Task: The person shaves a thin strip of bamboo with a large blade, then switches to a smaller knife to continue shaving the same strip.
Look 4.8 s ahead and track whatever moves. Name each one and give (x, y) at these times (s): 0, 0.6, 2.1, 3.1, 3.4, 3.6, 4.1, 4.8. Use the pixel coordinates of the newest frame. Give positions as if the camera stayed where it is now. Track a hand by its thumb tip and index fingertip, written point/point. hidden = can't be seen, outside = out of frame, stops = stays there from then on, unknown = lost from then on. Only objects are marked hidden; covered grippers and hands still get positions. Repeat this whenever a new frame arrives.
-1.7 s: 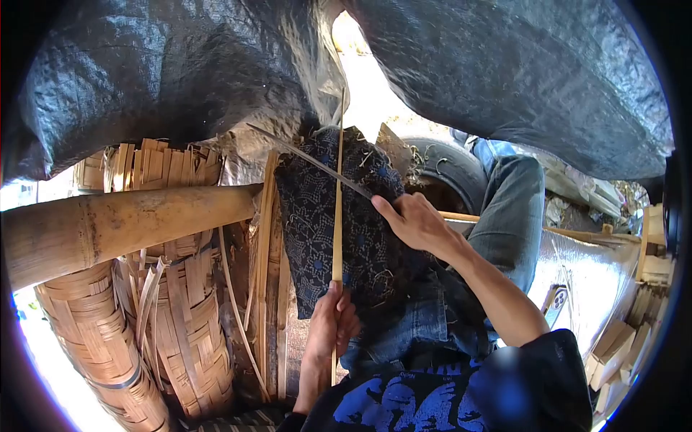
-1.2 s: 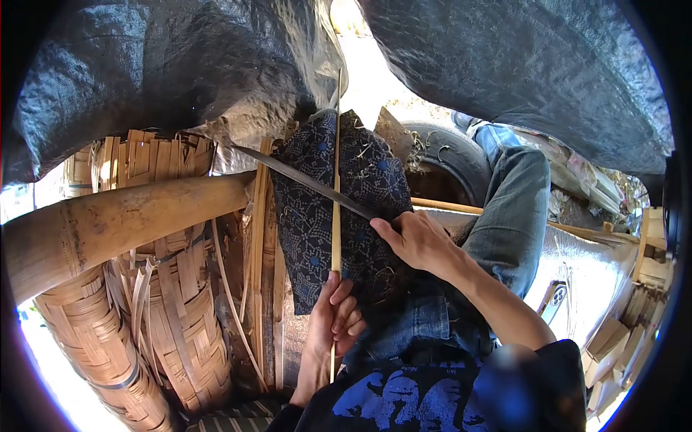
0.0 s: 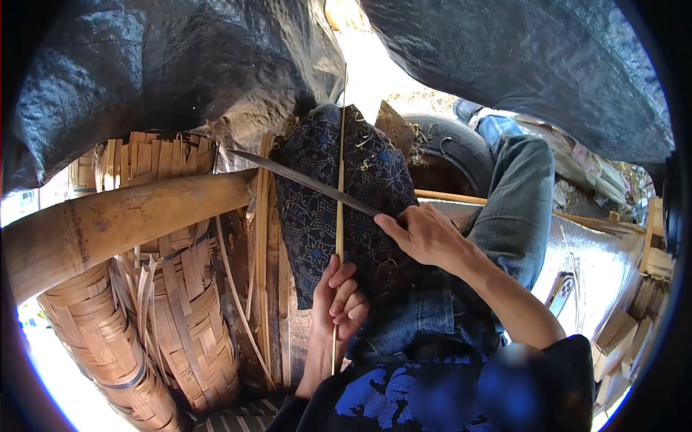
thin bamboo strip: (341, 207) (342, 221) (339, 221) (337, 212) (340, 215) (331, 238) (333, 221) (309, 235)
long steel knife: (322, 188) (313, 158) (331, 152) (331, 131) (328, 162) (347, 121) (348, 192) (398, 169)
left hand: (332, 259)/(332, 284) (337, 289)/(339, 318) (331, 282)/(330, 310) (332, 286)/(330, 314) (331, 290)/(328, 321) (322, 310)/(322, 340) (329, 293)/(340, 322) (303, 333)/(317, 361)
right hand: (383, 225)/(407, 235) (362, 191)/(398, 212) (373, 186)/(405, 209) (377, 167)/(408, 195) (383, 204)/(409, 213) (385, 169)/(407, 166) (408, 222)/(440, 239) (461, 218)/(475, 239)

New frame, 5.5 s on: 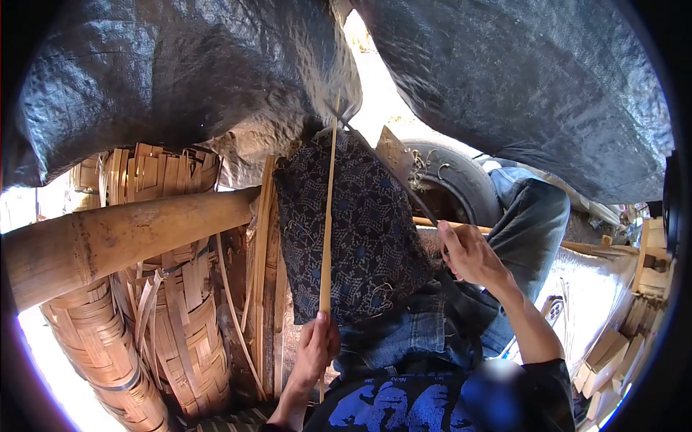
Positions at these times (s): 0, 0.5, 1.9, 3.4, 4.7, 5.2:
thin bamboo strip: (327, 243) (347, 238) (351, 247) (338, 236) (335, 245) (335, 236)
long steel knife: (396, 175) (341, 203) (336, 169) (329, 210) (305, 210) (316, 201)
left hand: (319, 311)/(329, 340) (333, 292)/(327, 316) (336, 313)/(333, 338) (328, 278)/(327, 301) (326, 300)/(328, 325) (329, 288)/(327, 312)
right hand: (444, 238)/(453, 256) (393, 236)/(424, 254) (371, 205)/(401, 226) (384, 251)/(415, 263) (350, 236)/(391, 249) (364, 233)/(399, 252)

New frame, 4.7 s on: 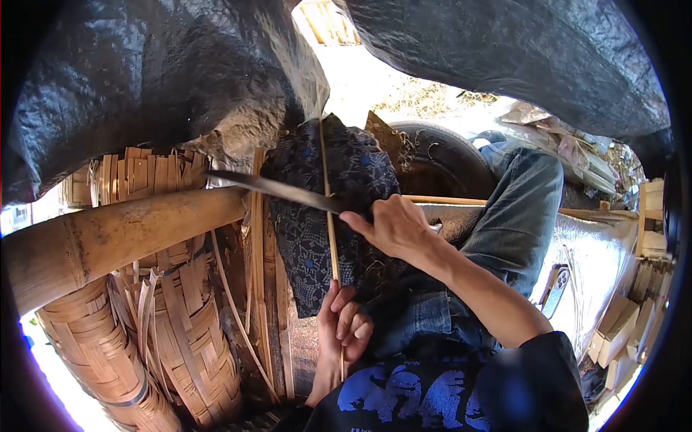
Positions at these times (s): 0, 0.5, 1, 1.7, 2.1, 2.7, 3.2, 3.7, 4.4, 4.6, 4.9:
thin bamboo strip: (331, 227) (330, 218) (332, 220) (341, 227) (334, 213) (343, 227) (334, 214) (339, 222) (336, 211) (337, 215) (329, 208)
long steel knife: (297, 194) (308, 185) (302, 183) (324, 160) (318, 190) (323, 158) (319, 201) (325, 173) (323, 189) (324, 172) (322, 190)
left hand: (327, 284)/(332, 310) (330, 272)/(330, 296) (320, 277)/(331, 300) (332, 292)/(340, 313) (324, 269)/(331, 289) (337, 295)/(346, 319) (324, 259)/(332, 275) (335, 279)/(346, 298) (337, 259)/(349, 279) (336, 270)/(352, 291) (330, 258)/(344, 281)
right hand: (346, 216)/(389, 226) (359, 212)/(397, 229) (354, 207)/(398, 224) (360, 191)/(395, 217) (374, 221)/(411, 238) (362, 197)/(395, 217) (382, 231)/(411, 247) (366, 212)/(400, 227) (376, 225)/(409, 243) (371, 209)/(402, 230) (379, 221)/(406, 242)

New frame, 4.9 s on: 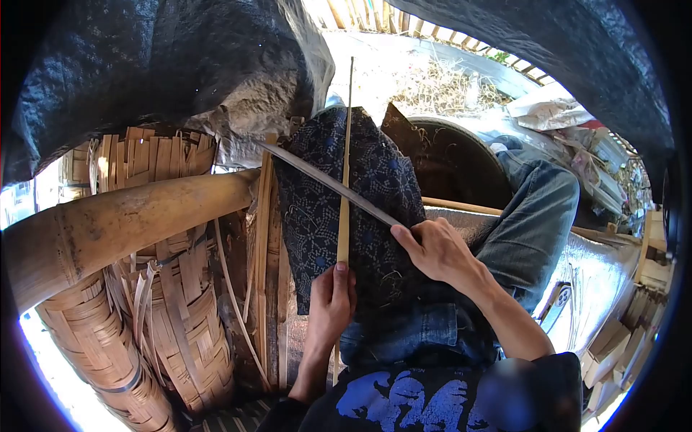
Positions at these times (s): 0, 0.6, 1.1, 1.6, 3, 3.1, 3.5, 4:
thin bamboo strip: (345, 207) (346, 209) (345, 218) (342, 215) (345, 219) (343, 220) (349, 226) (343, 219)
long steel knife: (337, 187) (339, 190) (328, 170) (329, 186) (327, 182) (321, 182) (339, 162) (326, 182)
left hand: (341, 261)/(354, 285) (344, 265)/(357, 289) (335, 283)/(349, 302) (331, 272)/(340, 294) (337, 275)/(349, 298) (336, 281)/(350, 303) (335, 293)/(346, 316) (335, 279)/(348, 300)
right hand: (397, 225)/(421, 249) (397, 232)/(423, 251) (381, 206)/(415, 227) (393, 229)/(402, 232) (380, 223)/(414, 242) (379, 223)/(413, 245) (385, 201)/(410, 225) (391, 224)/(392, 224)

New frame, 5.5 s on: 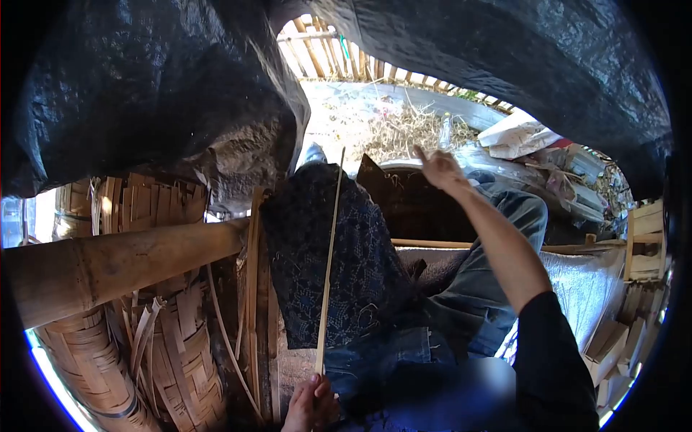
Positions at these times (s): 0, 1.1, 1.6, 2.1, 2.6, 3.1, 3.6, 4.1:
thin bamboo strip: (327, 292) (319, 274) (324, 252) (329, 252) (330, 257) (323, 254) (316, 254) (318, 256)
long steel knife: (395, 132) (362, 134) (326, 237) (323, 234) (332, 200) (322, 226) (325, 222) (330, 226)
left hand: (309, 375)/(327, 370) (305, 341)/(308, 359) (316, 281)/(323, 296) (326, 287)/(339, 307) (319, 300)/(327, 317) (326, 296)/(329, 317) (330, 303)/(318, 299) (320, 304)/(314, 295)
right hand: (414, 151)/(431, 176) (393, 170)/(413, 203) (377, 263)/(405, 283) (371, 265)/(399, 284) (367, 233)/(392, 263) (363, 259)/(396, 279) (368, 258)/(403, 279) (376, 261)/(410, 284)

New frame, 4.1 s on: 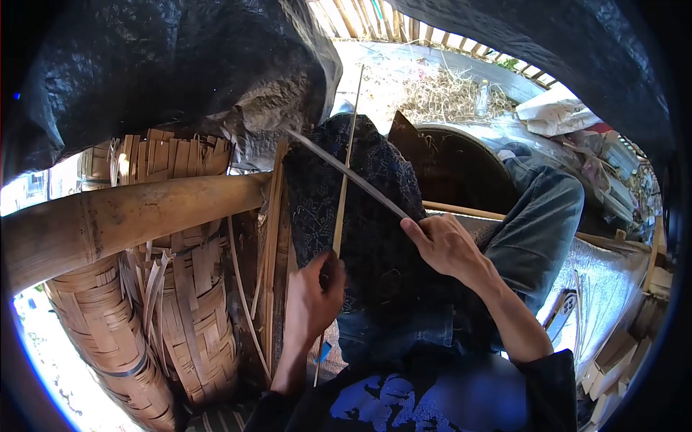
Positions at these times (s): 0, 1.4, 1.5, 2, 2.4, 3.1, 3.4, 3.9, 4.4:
thin bamboo strip: (341, 211) (350, 215) (350, 218) (347, 227) (352, 218) (357, 237) (352, 221) (356, 220) (355, 230)
long steel knife: (356, 179) (353, 201) (349, 201) (331, 208) (341, 191) (343, 166) (347, 173) (350, 193) (338, 191)
left hand: (338, 264)/(333, 254) (344, 256)/(360, 278) (345, 259)/(361, 282) (348, 280)/(358, 299) (341, 259)/(355, 280) (361, 311)/(357, 305) (342, 271)/(356, 294) (350, 269)/(360, 290) (352, 283)/(363, 307)
right hand: (404, 221)/(438, 250) (404, 233)/(435, 242) (399, 234)/(434, 241) (385, 237)/(421, 249) (386, 218)/(423, 225) (379, 202)/(411, 219) (390, 209)/(424, 235) (399, 226)/(432, 238) (384, 217)/(418, 235)

